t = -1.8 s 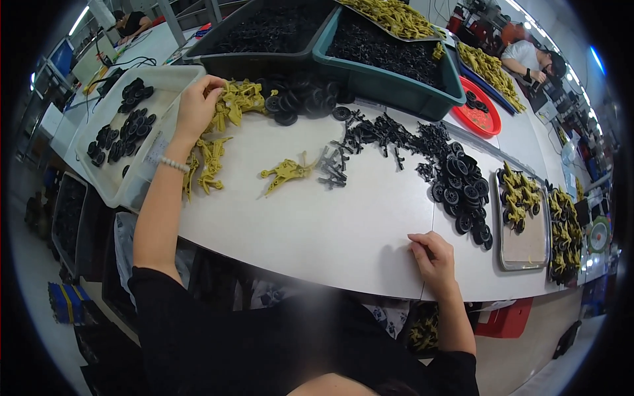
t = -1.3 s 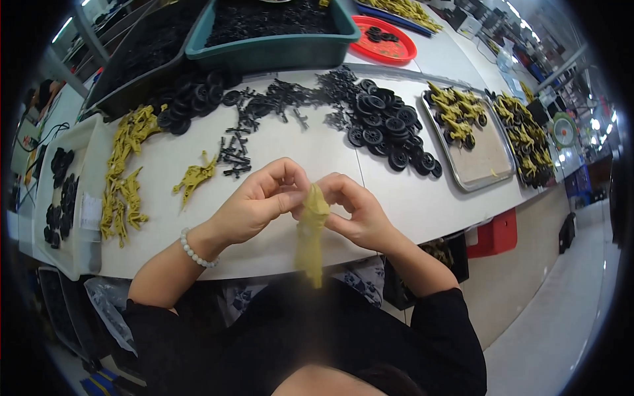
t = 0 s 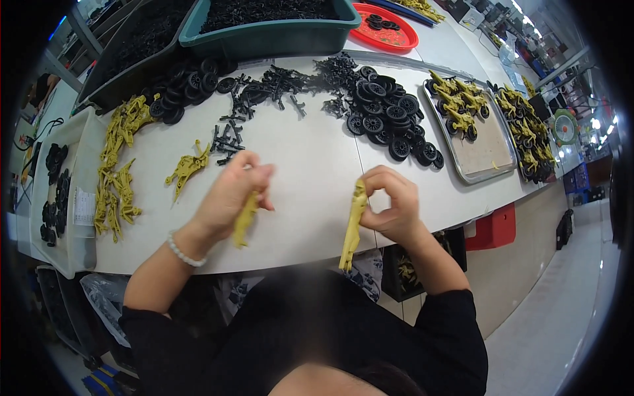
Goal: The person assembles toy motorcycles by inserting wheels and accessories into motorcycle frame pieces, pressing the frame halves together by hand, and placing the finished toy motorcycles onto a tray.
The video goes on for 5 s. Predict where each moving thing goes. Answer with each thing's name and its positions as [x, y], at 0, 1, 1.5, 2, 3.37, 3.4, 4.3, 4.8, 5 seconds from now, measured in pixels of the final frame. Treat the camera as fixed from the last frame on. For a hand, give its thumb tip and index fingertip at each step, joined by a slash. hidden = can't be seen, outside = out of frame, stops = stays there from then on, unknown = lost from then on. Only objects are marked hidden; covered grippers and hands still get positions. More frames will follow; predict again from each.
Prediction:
yellow motorcycle frame half: [245, 218] [287, 212] [303, 231] [313, 235] [310, 229] [310, 230] [318, 225] [320, 222] [316, 219]
yellow motorcycle frame half: [354, 223] [338, 168] stops
black toy handlebar: hidden hidden [320, 179] [316, 214] [316, 204] [316, 204] [313, 201] [311, 201] [307, 198]
small black kickstand: hidden hidden hidden hidden [334, 111] [336, 114] [332, 239] hidden hidden
left hand: [277, 178]/[270, 177] [300, 216]/[303, 180] [292, 249]/[296, 220] [298, 251]/[304, 224] [300, 247]/[295, 220] [299, 247]/[295, 220] [309, 246]/[303, 218] stops
right hand: [351, 205]/[356, 198] [297, 117]/[306, 100] [323, 177]/[322, 176] [325, 213]/[324, 209] [337, 118]/[341, 106] [338, 119]/[340, 106] [340, 242]/[331, 234] [332, 248]/[329, 239] [331, 248]/[328, 238]

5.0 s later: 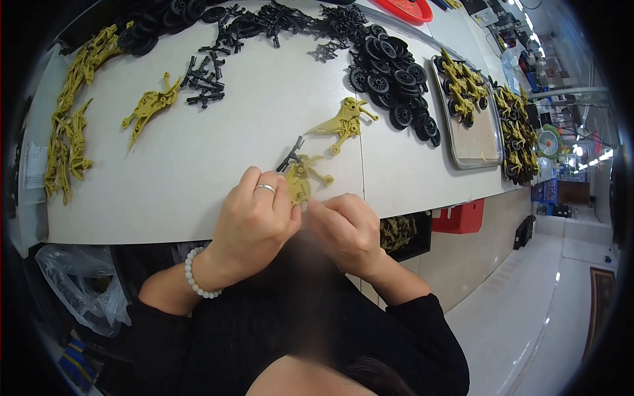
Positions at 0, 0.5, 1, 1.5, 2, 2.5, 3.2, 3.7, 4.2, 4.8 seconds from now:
yellow motorcycle frame half: [344, 121] [344, 121] [344, 121] [344, 121] [344, 121] [344, 121] [344, 121] [345, 122] [353, 110] [298, 181]
black toy handlebar: [291, 154] [292, 157] [312, 153] stops
black spoked toy wheel: hidden hidden [396, 107] [376, 83] [354, 182] [326, 197] [326, 195] [326, 196] [327, 197] [331, 194]
black spoked toy wheel: hidden hidden hidden [125, 43] [103, 52] [266, 204] [260, 196] [256, 193] [257, 194] hidden
left hand: [288, 208]/[284, 181] [291, 210]/[283, 193] [279, 204]/[285, 165] [133, 50]/[122, 32] [112, 59]/[108, 36] [262, 221]/[268, 189] [259, 214]/[258, 180] [258, 218]/[254, 176] [266, 199]/[263, 150] [280, 203]/[285, 165]
right hand: [314, 216]/[313, 204] [319, 213]/[313, 198] [376, 108]/[382, 87] [370, 86]/[377, 76] [356, 192]/[352, 169] [326, 214]/[324, 186] [325, 209]/[322, 184] [369, 131]/[356, 104] [373, 117]/[369, 103] [326, 184]/[320, 157]

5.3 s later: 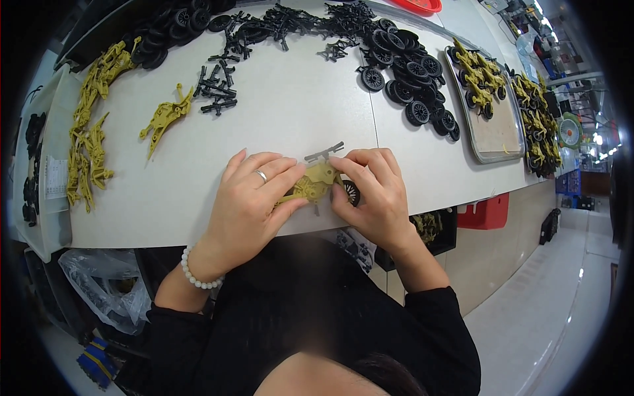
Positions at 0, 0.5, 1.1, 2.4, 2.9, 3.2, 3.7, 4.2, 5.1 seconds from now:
yellow motorcycle frame half: [312, 187] [312, 186] [309, 184] [303, 192] [314, 194] [305, 189] [294, 170] [298, 171] [309, 182]
yellow motorcycle frame half: [314, 182] [313, 181] [311, 191] [305, 200] [318, 201] [309, 195] [298, 176] [299, 179] [310, 191]
black toy handlebar: [324, 152] [323, 153] [332, 158] [343, 177] [338, 166] [311, 157] [273, 140] [271, 152] [289, 175]
small black kickstand: [317, 209] [316, 207] [323, 207] hidden [335, 224] [332, 216] [335, 202] [337, 188] [337, 199]
black spoked toy wheel: [348, 193] [347, 193] [356, 181] hidden [369, 192] [361, 176] [349, 154] [347, 160] [357, 180]
black spoked toy wheel: hidden hidden [273, 206] [268, 202] [282, 219] [290, 230] hidden hidden hidden
left hand: [299, 202]/[300, 169] [295, 200]/[297, 167] [301, 208]/[296, 165] [305, 216]/[301, 184] [306, 211]/[307, 194] [304, 202]/[309, 194] [288, 191]/[294, 170] [297, 196]/[300, 174] [310, 208]/[316, 184]
right hand: [344, 185]/[336, 159] [336, 185]/[338, 160] [323, 185]/[338, 166] [330, 197]/[328, 171] [333, 190]/[335, 180] [323, 180]/[316, 159] [310, 200]/[312, 169] [322, 203]/[326, 158] [317, 209]/[316, 168]

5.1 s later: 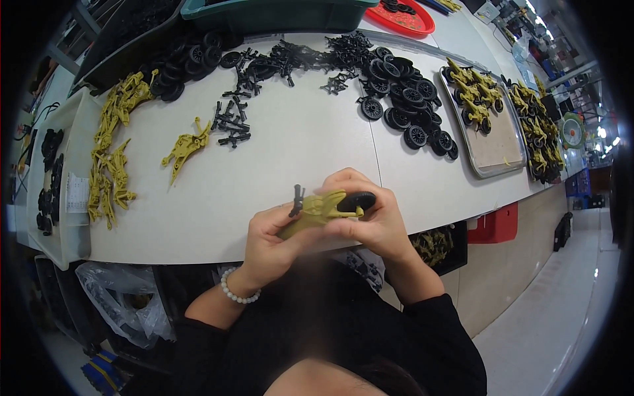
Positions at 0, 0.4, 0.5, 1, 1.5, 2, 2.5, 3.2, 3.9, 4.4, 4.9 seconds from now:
yellow motorcycle frame half: [315, 206] [315, 205] [318, 209] [331, 223] [317, 210] [320, 222] [326, 220] [321, 208] [308, 193] [301, 190] [299, 195]
yellow motorcycle frame half: [316, 214] [316, 213] [320, 215] [333, 229] [319, 217] [322, 228] [328, 226] [323, 214] [310, 199] [303, 196] [301, 204]
black toy handlebar: [297, 201] [298, 197] [306, 200] [306, 200] [306, 199] [313, 215] [320, 217] [324, 183] [287, 167] [272, 172] [264, 185]
small black kickstand: [340, 221] [340, 225] [340, 226] [346, 241] [341, 226] [344, 232] [345, 231] [346, 231] [346, 211] [339, 209] [339, 210]
black spoked toy wheel: [357, 203] [356, 203] [357, 203] [370, 224] [362, 202] [366, 206] [369, 212] [367, 196] [351, 179] [336, 177] [332, 183]
left hand: [317, 230]/[323, 208] [322, 232]/[327, 214] [325, 234]/[327, 218] [332, 245]/[337, 230] [326, 233]/[331, 216] [333, 235]/[331, 226] [337, 236]/[332, 223] [325, 226]/[327, 219] [300, 219]/[307, 194] [294, 220]/[304, 193] [300, 229]/[306, 197]
right hand: [322, 230]/[321, 194] [327, 228]/[319, 194] [343, 225]/[323, 183] [325, 206]/[313, 212] [343, 214]/[337, 188] [325, 209]/[328, 200] [332, 237]/[332, 203] [331, 207]/[333, 199] [313, 219]/[316, 185] [308, 221]/[310, 187] [311, 221]/[315, 190]

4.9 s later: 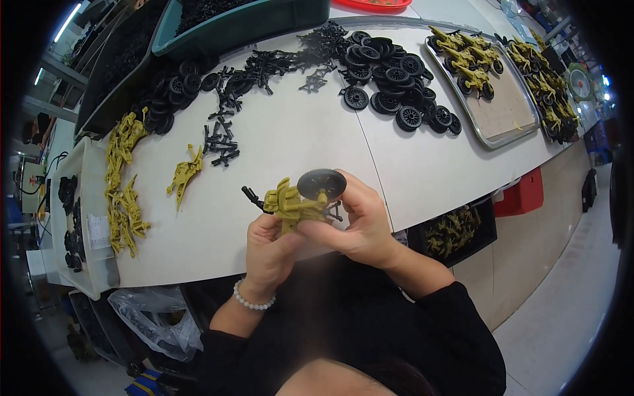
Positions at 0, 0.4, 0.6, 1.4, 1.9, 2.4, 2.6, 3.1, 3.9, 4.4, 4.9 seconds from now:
yellow motorcycle frame half: [291, 203] [288, 199] [284, 198] [313, 215] [320, 206] [480, 80] [514, 72] [483, 65] hidden hidden hidden
yellow motorcycle frame half: [294, 211] [291, 206] [288, 205] [316, 221] [321, 212] [479, 85] [513, 76] [482, 68] hidden hidden hidden
black toy handlebar: [255, 199] [255, 191] [249, 190] [321, 202] [346, 189] [506, 78] hidden hidden hidden hidden hidden
black spoked toy wheel: [322, 185] [317, 179] [309, 175] [362, 190] [447, 137] [497, 105] [522, 93] hidden hidden hidden hidden
black spoked toy wheel: hidden hidden hidden hidden [281, 225] [459, 83] [497, 68] hidden hidden hidden hidden
yellow motorcycle frame half: hidden hidden hidden [131, 211] [131, 211] [131, 211] [131, 211] [131, 211] [131, 211] [136, 198] [259, 207]
yellow motorcycle frame half: hidden hidden hidden [125, 217] [125, 217] [125, 217] [125, 217] [125, 217] [125, 217] [131, 211] [263, 197]
left hand: [298, 236]/[300, 203] [292, 231]/[294, 202] [288, 227]/[293, 198] [315, 233]/[310, 206] [313, 227]/[307, 204] [300, 242]/[269, 180] [292, 240]/[262, 196] [301, 237]/[278, 198] [209, 229]/[188, 212] [149, 201]/[130, 197] [239, 208]/[244, 171]
right hand: [306, 227]/[304, 196] [305, 227]/[301, 199] [304, 225]/[305, 197] [339, 230]/[332, 161] [345, 209]/[342, 188] [502, 84]/[496, 76] [525, 73]/[522, 72] [492, 61]/[491, 61] [255, 159]/[243, 144] [201, 186]/[192, 176] [277, 196]/[262, 164]

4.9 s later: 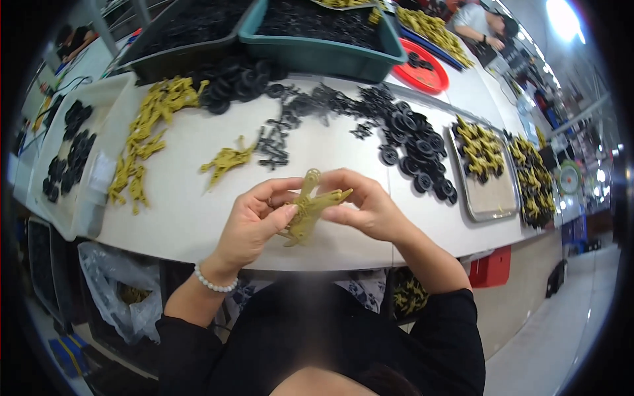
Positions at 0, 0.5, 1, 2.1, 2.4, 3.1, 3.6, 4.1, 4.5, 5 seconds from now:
yellow motorcycle frame half: [302, 213] [333, 227] hidden [334, 254] [298, 207] [280, 210] stops
yellow motorcycle frame half: [317, 205] [350, 214] hidden [349, 229] [351, 234] [350, 225] [347, 227] stops
small black kickstand: hidden hidden hidden hidden hidden hidden hidden [371, 189] [370, 191] [373, 217]
bunch of small black kickstands: [363, 130] [363, 130] [363, 130] [363, 130] [363, 130] [363, 130] [365, 153] [367, 178] stops
left hand: [291, 207]/[302, 179] [324, 231]/[329, 216] [344, 235]/[350, 208] [335, 229]/[341, 214] [293, 203]/[303, 195] [329, 250]/[337, 229] [329, 253]/[334, 232] [331, 255]/[336, 230] [331, 252]/[334, 227] [329, 249]/[332, 225]
right hand: [323, 209]/[315, 180] [348, 244]/[343, 223] [365, 207]/[353, 197] [360, 229]/[361, 222] [377, 217]/[384, 213] [377, 156]/[376, 150] [362, 136]/[365, 126] [380, 192]/[386, 183] [373, 199]/[378, 191] [375, 223]/[373, 210]

